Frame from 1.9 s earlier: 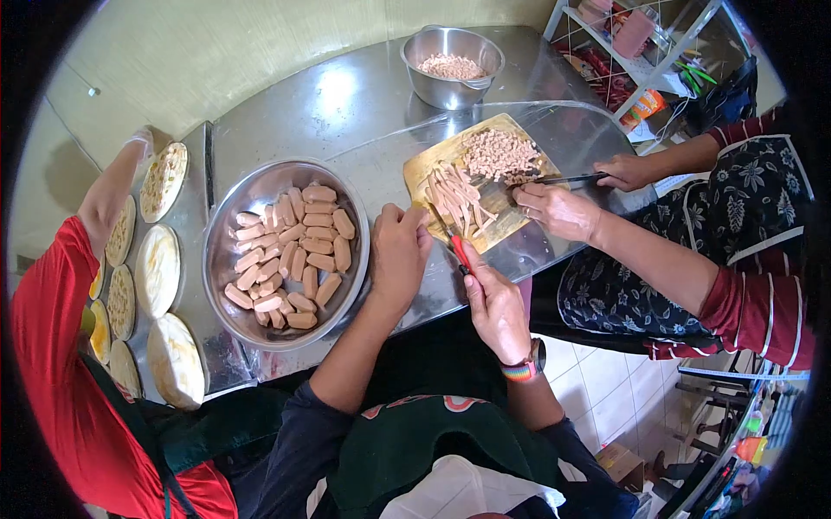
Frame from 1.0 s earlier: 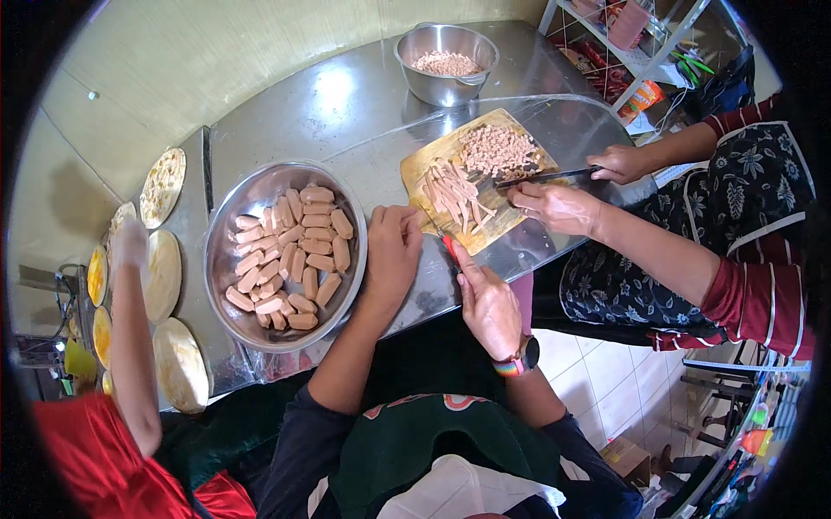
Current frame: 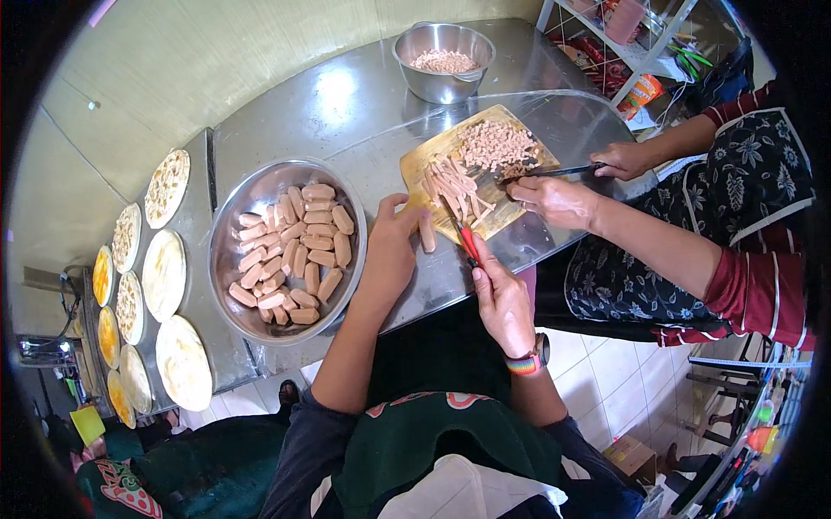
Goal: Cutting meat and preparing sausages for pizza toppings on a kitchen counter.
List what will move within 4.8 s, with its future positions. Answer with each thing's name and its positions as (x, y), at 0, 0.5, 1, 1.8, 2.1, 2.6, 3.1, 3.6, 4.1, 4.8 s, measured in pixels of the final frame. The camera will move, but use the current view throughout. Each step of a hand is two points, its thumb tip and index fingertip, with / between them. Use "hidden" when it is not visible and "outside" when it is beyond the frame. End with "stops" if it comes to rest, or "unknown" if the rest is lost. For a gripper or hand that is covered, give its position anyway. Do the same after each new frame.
red-handled knife: (466, 234) (468, 236) (456, 241) (464, 238) (475, 230) (401, 273) (424, 255) (435, 246) (446, 244) (440, 243)
pink sausage: (427, 232) (419, 225) (422, 227) (423, 220) (435, 215) hidden hidden hidden hidden hidden
left hand: (410, 228)/(422, 203) (426, 236)/(423, 217) (419, 225)/(417, 215) (411, 198)/(416, 191) (413, 202)/(430, 205) (394, 222)/(410, 243) (394, 235)/(405, 258) (395, 248)/(405, 242) (402, 257)/(414, 257) (401, 263)/(412, 264)
right hand: (478, 272)/(478, 233) (484, 276)/(481, 236) (472, 279)/(468, 243) (479, 276)/(475, 238) (458, 276)/(480, 236) (430, 297)/(427, 272) (423, 272)/(426, 255) (422, 270)/(428, 252) (429, 276)/(432, 254) (425, 277)/(430, 253)

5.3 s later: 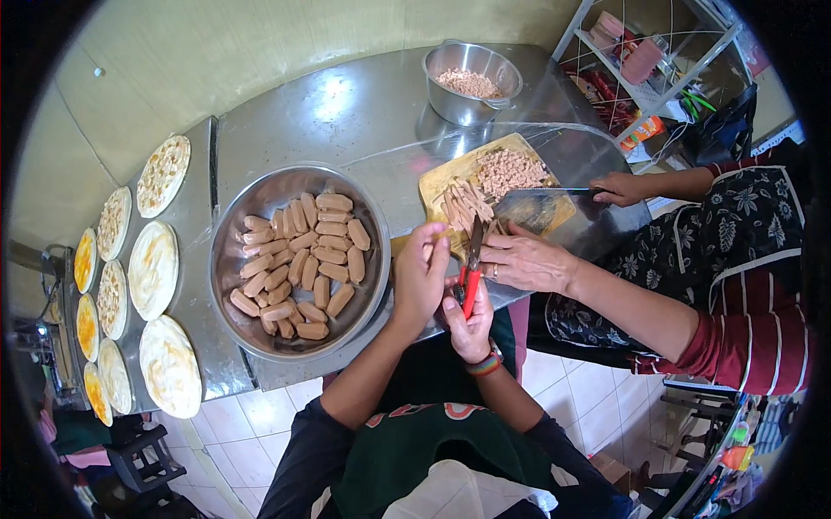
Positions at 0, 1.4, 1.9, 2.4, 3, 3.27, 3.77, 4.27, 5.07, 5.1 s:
red-handled knife: (473, 272) (486, 268) (459, 239) (464, 238) (441, 223) (462, 226) (467, 235) (463, 246) stops
pink sausage: hidden hidden hidden hidden hidden (437, 270) (428, 229) (436, 235) (431, 245) (431, 246)
left hand: (442, 240)/(442, 229) (326, 233)/(315, 209) (433, 275)/(437, 256) (327, 229)/(318, 207) (413, 275)/(410, 277) (448, 283)/(446, 264) (437, 240)/(425, 210) (432, 242)/(432, 219) (431, 255)/(428, 232) (432, 254)/(428, 231)
right hand: (445, 300)/(454, 268) (451, 297)/(458, 268) (470, 277)/(473, 253) (473, 283)/(476, 258) (448, 262)/(455, 228) (471, 263)/(473, 232) (478, 273)/(479, 240) (475, 284)/(474, 251) (485, 294)/(484, 248) (485, 294)/(483, 248)

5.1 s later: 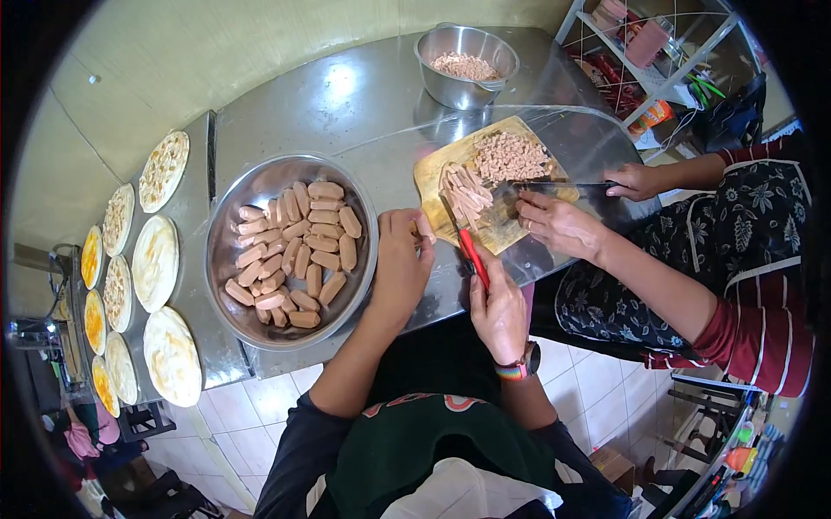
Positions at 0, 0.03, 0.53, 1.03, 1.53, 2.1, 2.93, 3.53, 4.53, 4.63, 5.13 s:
red-handled knife: (465, 236) (464, 236) (468, 231) (463, 241) (461, 241) (455, 234) (473, 257) (463, 244) (473, 263) (472, 264) (470, 250)
pink sausage: (426, 232) (426, 233) (440, 223) stops
left hand: (427, 242)/(423, 219) (427, 241)/(423, 218) (437, 223)/(438, 208) (439, 220)/(439, 214) stops
right hand: (482, 282)/(479, 235) (482, 283)/(479, 235) (487, 272)/(483, 231) (480, 287)/(477, 247) (476, 280)/(475, 253) (473, 274)/(468, 240) (491, 298)/(487, 264) (480, 286)/(475, 245) (490, 306)/(486, 261) (491, 308)/(487, 266) (486, 293)/(483, 250)

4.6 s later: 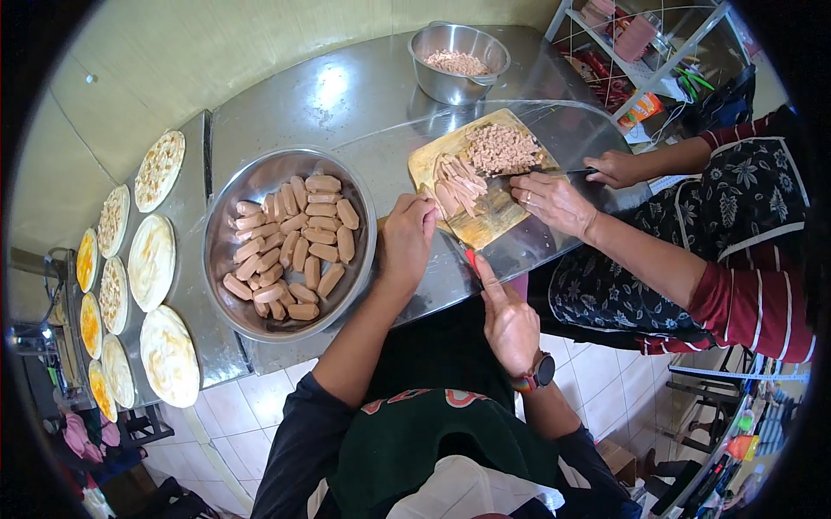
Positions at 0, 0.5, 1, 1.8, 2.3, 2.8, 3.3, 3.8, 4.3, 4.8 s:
red-handled knife: (469, 253) (466, 239) (454, 220) (459, 230) (466, 232) (459, 233) (449, 226) stops
right hand: (488, 297)/(483, 254) (483, 281)/(479, 238) (474, 266)/(467, 221) (473, 270)/(472, 233) (476, 271)/(479, 236) (467, 273)/(471, 235) (458, 268)/(462, 226) (465, 273)/(469, 233) (462, 274)/(463, 231) (460, 265)/(459, 223)

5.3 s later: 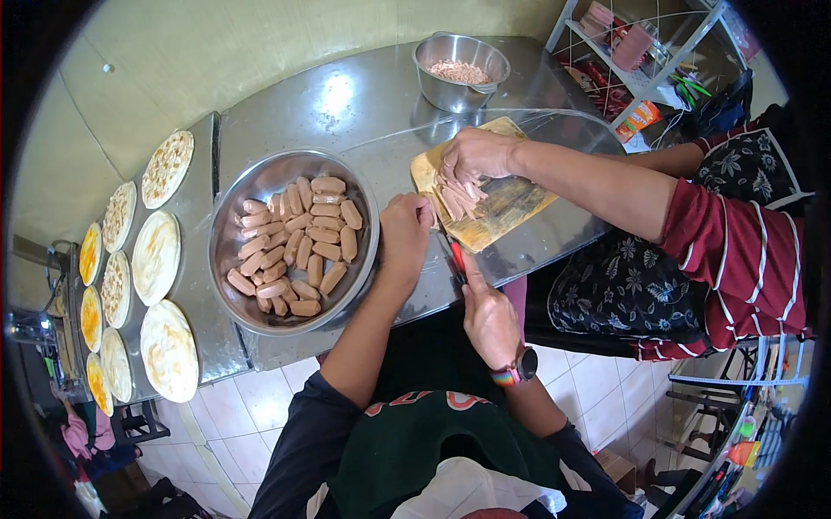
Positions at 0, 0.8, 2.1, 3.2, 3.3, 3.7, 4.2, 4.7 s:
red-handled knife: (456, 249) (471, 249) (471, 250) (460, 242) (463, 242) (453, 245) (487, 253) (493, 257)
pink sausage: (431, 214) (432, 206) (431, 207) (419, 215) (423, 214) (423, 215) (442, 193) hidden
left hand: (427, 207)/(423, 205) (437, 207)/(425, 196) (426, 201)/(418, 191) (426, 233)/(417, 194) (428, 232)/(419, 193) (422, 231)/(418, 201) (433, 207)/(436, 191) (432, 202)/(426, 195)
right hand: (466, 290)/(468, 247) (482, 290)/(485, 252) (478, 289)/(484, 254) (468, 280)/(473, 244) (468, 278)/(473, 243) (465, 282)/(467, 246) (491, 294)/(498, 259) (497, 297)/(509, 262)

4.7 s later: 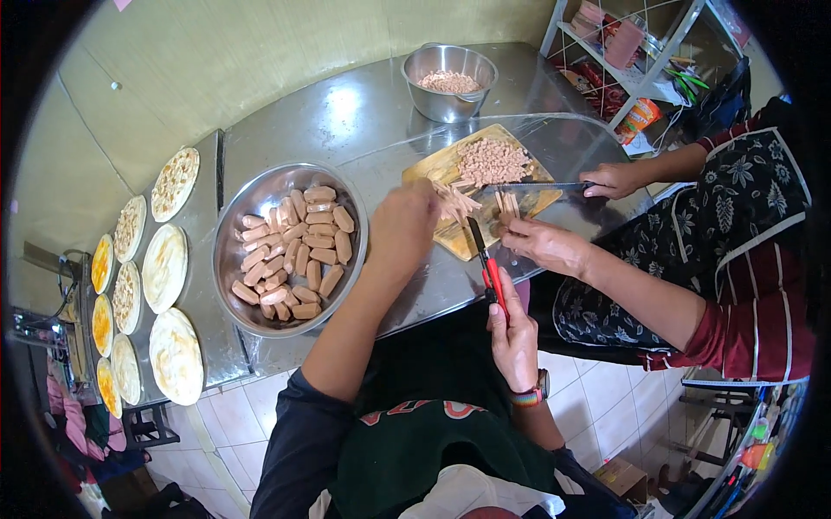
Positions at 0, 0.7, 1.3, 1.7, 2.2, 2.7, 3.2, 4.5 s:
red-handled knife: (490, 263) (468, 245) (452, 237) (453, 235) (452, 239) (450, 235) stops
left hand: (427, 210)/(421, 203) (361, 252)/(349, 233) (424, 239)/(407, 197) (432, 230)/(425, 199) (432, 227)/(429, 204) (431, 222)/(430, 219) stops
right hand: (493, 303)/(506, 268) (474, 284)/(480, 246) (462, 270)/(464, 234) (463, 272)/(465, 234) (462, 278)/(466, 238) (465, 284)/(463, 237) (458, 279)/(459, 236) (455, 278)/(457, 236)

